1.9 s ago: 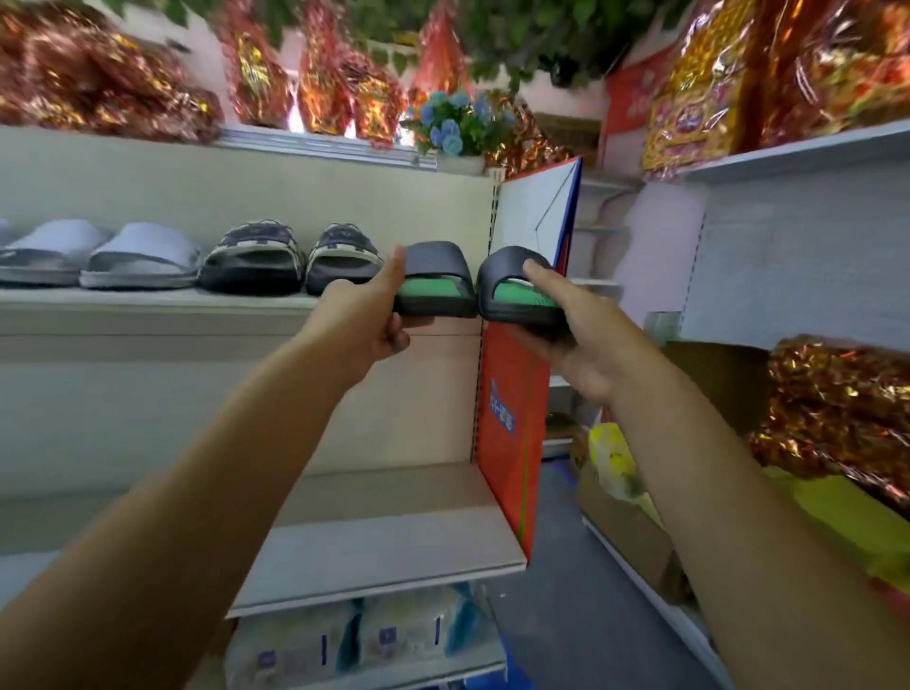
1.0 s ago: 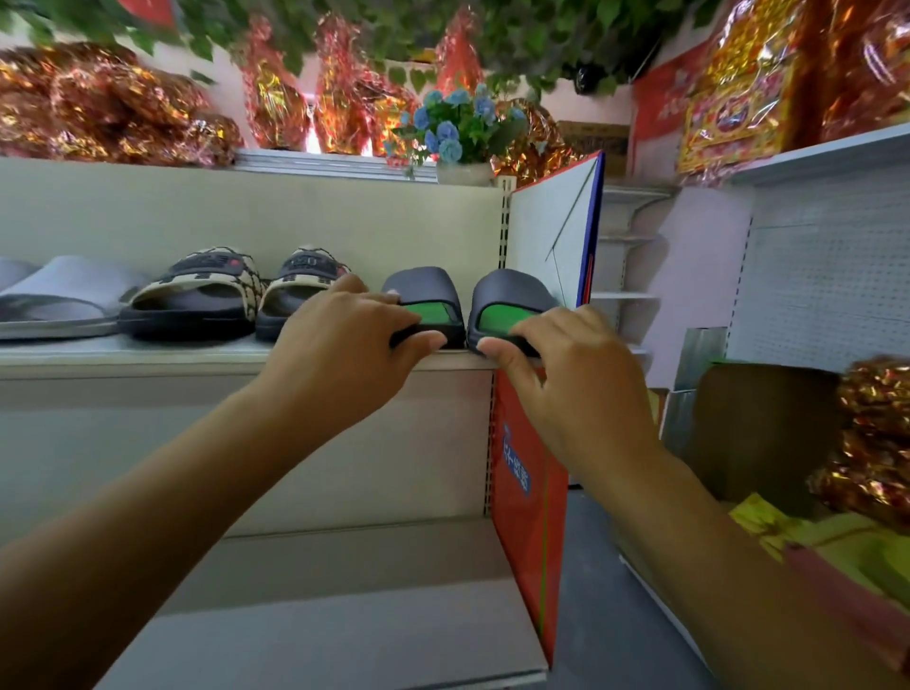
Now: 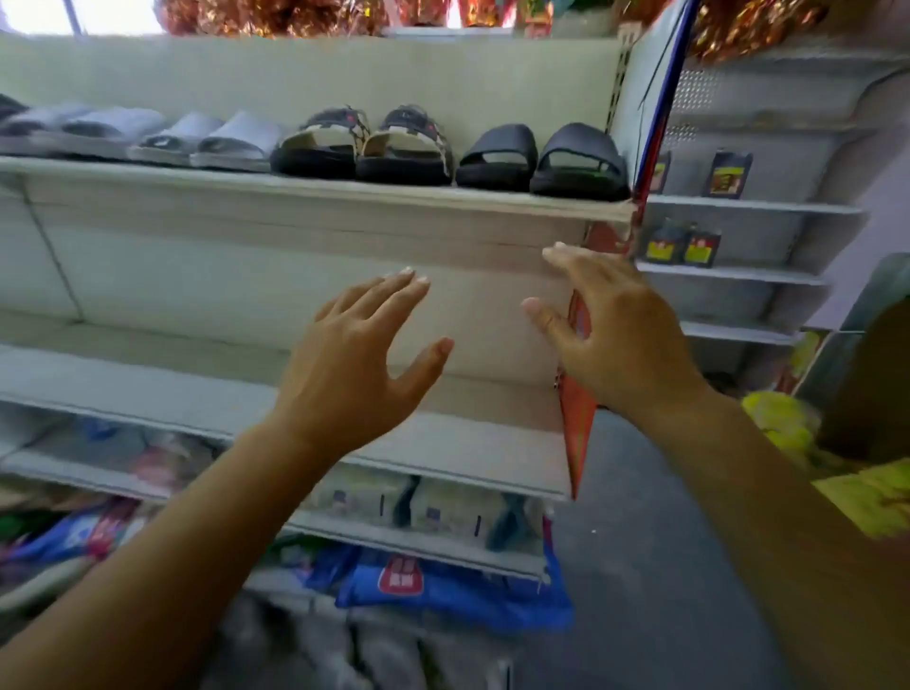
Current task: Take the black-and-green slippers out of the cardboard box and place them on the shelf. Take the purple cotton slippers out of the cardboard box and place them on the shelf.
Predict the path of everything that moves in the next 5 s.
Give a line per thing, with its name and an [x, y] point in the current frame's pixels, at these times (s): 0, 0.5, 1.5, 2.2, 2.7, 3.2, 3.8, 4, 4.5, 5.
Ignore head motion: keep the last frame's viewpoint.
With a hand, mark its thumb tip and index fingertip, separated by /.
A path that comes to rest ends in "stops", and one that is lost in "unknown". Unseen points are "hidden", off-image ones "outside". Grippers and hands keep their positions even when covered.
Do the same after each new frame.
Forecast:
purple cotton slipper: hidden outside outside [47, 689] outside outside outside outside outside outside
left hand: [445, 342]/[424, 283] outside/[133, 685] outside outside outside outside outside outside outside outside
right hand: [531, 301]/[549, 253] outside/[291, 614] outside [75, 680]/[95, 685] outside outside outside outside outside outside

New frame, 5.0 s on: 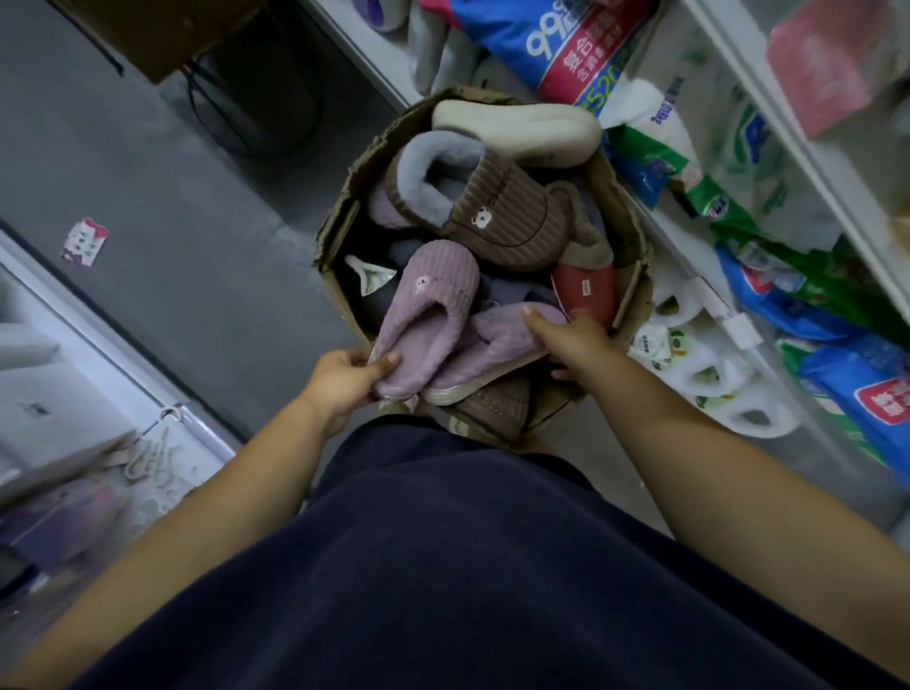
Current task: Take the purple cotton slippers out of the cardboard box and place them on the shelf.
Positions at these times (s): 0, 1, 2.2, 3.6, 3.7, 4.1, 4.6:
purple cotton slipper: [425, 317] [330, 243] [310, 231] [246, 275] [268, 267] [418, 313] [620, 393]
purple cotton slipper: [492, 350] [467, 335] stops
purple cotton slipper: [387, 208] [387, 208] [438, 187] [363, 241] stops
brown cotton slipper: [481, 201] [484, 194] [567, 267] stops
left hand: [398, 356]/[393, 362] [325, 300]/[333, 303] [320, 294]/[329, 292] [289, 328]/[294, 329] [314, 325]/[318, 326] [324, 305]/[345, 305] [535, 360]/[528, 345]
right hand: [525, 307]/[562, 316] [416, 227]/[433, 201] [395, 188]/[463, 186] [387, 235]/[397, 242] [354, 252]/[374, 271] [468, 361]/[460, 339] [772, 508]/[692, 457]

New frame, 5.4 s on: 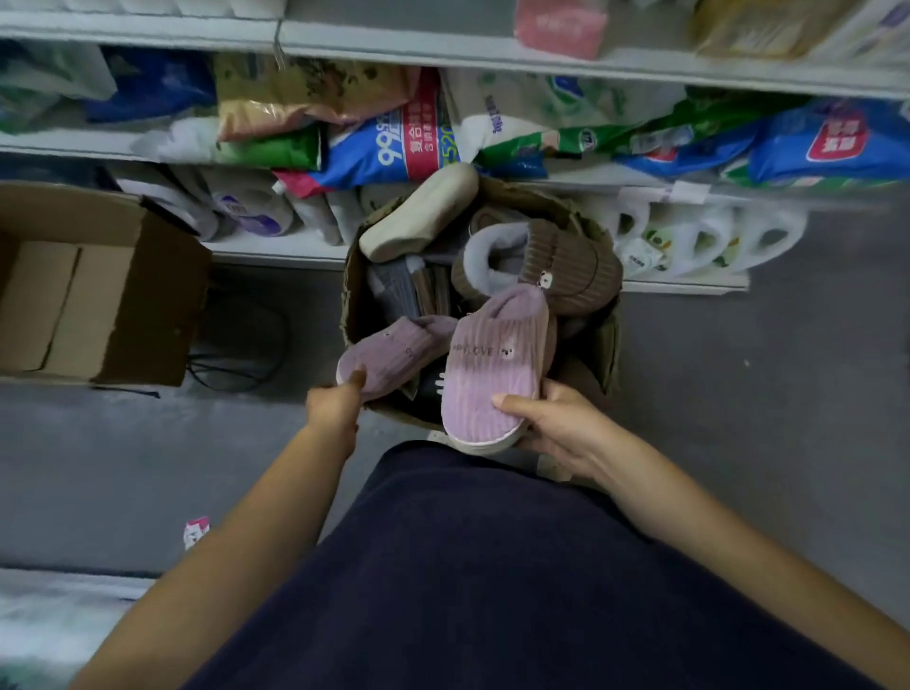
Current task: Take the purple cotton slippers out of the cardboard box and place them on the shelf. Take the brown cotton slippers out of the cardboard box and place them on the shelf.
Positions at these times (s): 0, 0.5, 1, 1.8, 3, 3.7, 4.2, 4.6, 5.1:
purple cotton slipper: [496, 367] [471, 379] [532, 323] outside outside outside outside outside hidden
purple cotton slipper: [394, 356] [394, 351] [428, 299] outside outside outside outside outside hidden
left hand: [363, 365]/[338, 388] [363, 365]/[355, 375] [442, 349]/[450, 343] outside outside outside outside outside [828, 373]/[778, 352]
right hand: [492, 403]/[498, 390] [455, 413]/[481, 402] [546, 370]/[539, 342] outside outside outside outside outside [904, 275]/[868, 204]

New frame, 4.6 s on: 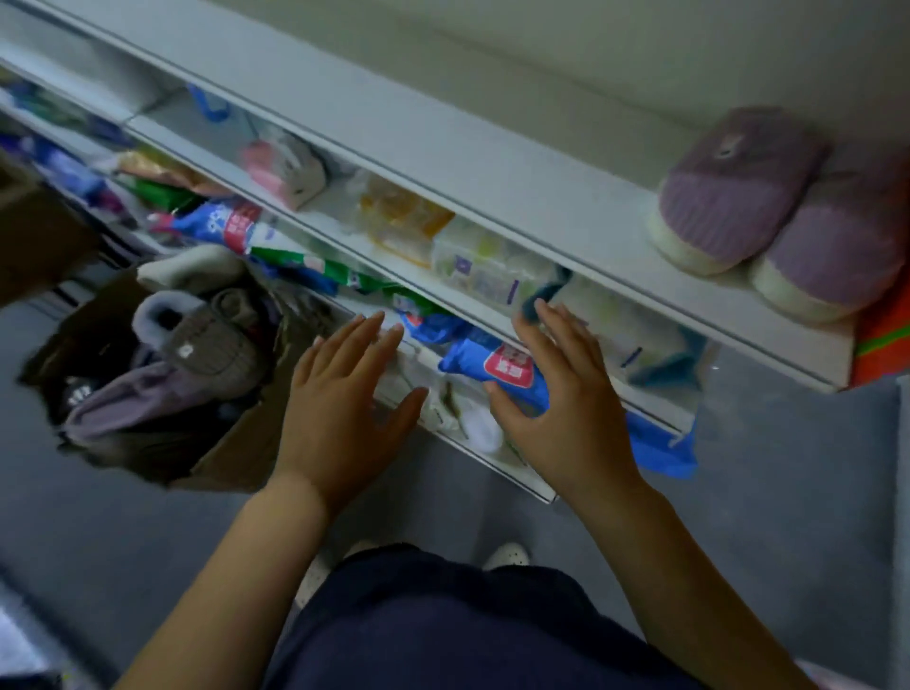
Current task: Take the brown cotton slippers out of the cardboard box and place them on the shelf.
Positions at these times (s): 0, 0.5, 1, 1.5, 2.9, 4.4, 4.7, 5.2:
brown cotton slipper: [203, 341] [203, 341] [203, 341] [204, 342] [99, 366] [108, 323] [209, 338] [228, 331]
brown cotton slipper: hidden hidden [83, 436] [142, 434] outside outside outside outside
left hand: [422, 391]/[399, 330] [33, 465]/outside [26, 450]/outside [129, 425]/[136, 459] outside outside outside outside
right hand: [493, 380]/[515, 317] [153, 419]/[173, 350] [175, 383]/[210, 345] [214, 373]/[252, 354] [102, 401]/[133, 396] [107, 339]/[116, 341] [176, 377]/[206, 385] [84, 320]/[110, 334]

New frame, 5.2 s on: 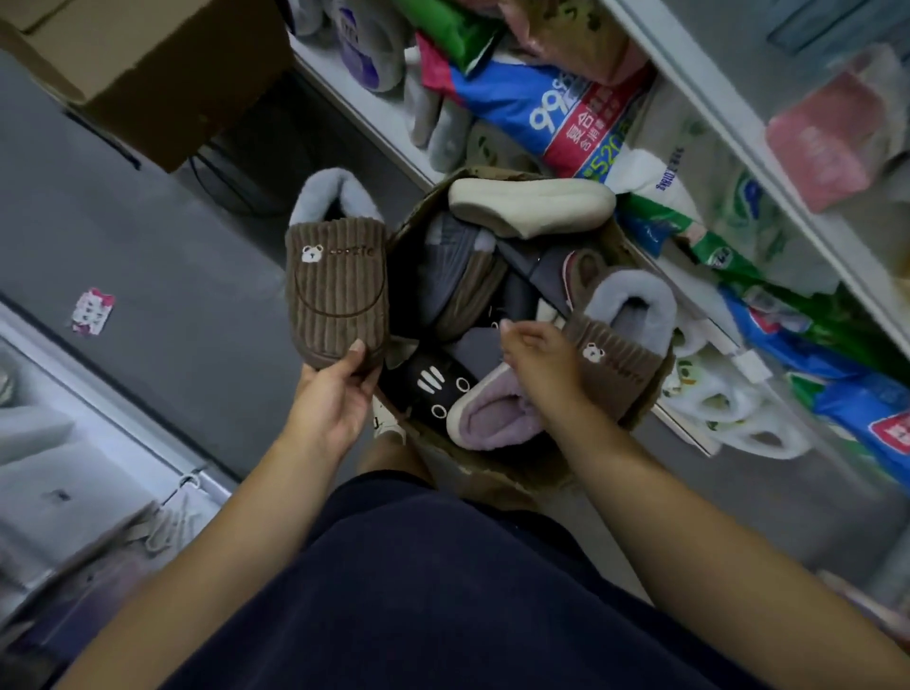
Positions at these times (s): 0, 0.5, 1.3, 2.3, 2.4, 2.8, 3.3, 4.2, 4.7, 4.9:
brown cotton slipper: [337, 275] [331, 278] [335, 276] [473, 318] [498, 310] [803, 424] outside outside outside outside
brown cotton slipper: [471, 289] [471, 285] [477, 324] [559, 378] [590, 379] [884, 505] outside outside outside outside
left hand: [367, 351]/[342, 327] [371, 349]/[352, 337] [376, 343]/[369, 335] [447, 417]/[444, 381] [468, 421]/[458, 372] [737, 582]/[720, 487] outside outside outside outside
right hand: [500, 325]/[507, 334] [446, 294]/[471, 316] [504, 338]/[494, 345] [575, 435]/[584, 400] [607, 444]/[613, 402] [890, 603]/[898, 558] outside outside outside outside

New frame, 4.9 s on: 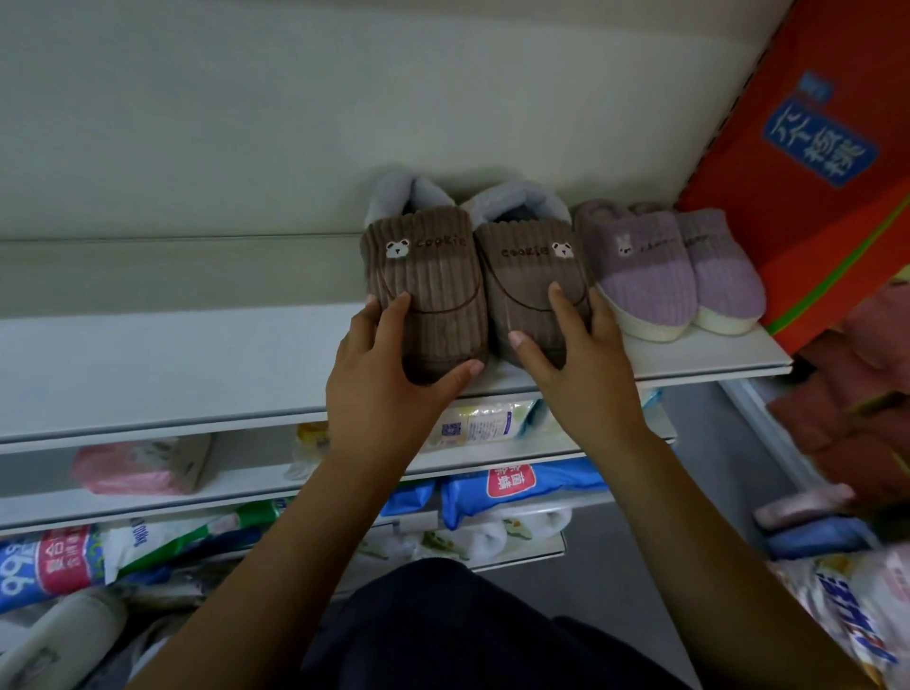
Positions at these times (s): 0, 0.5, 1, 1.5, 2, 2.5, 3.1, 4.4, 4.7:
left hand: [476, 361]/[401, 290] [471, 365]/[398, 295] [447, 389]/[392, 322] [433, 681]/[384, 602] outside outside outside outside outside
right hand: [517, 336]/[555, 283] [506, 339]/[549, 282] [520, 356]/[564, 301] [560, 656]/[575, 559] outside outside outside outside outside

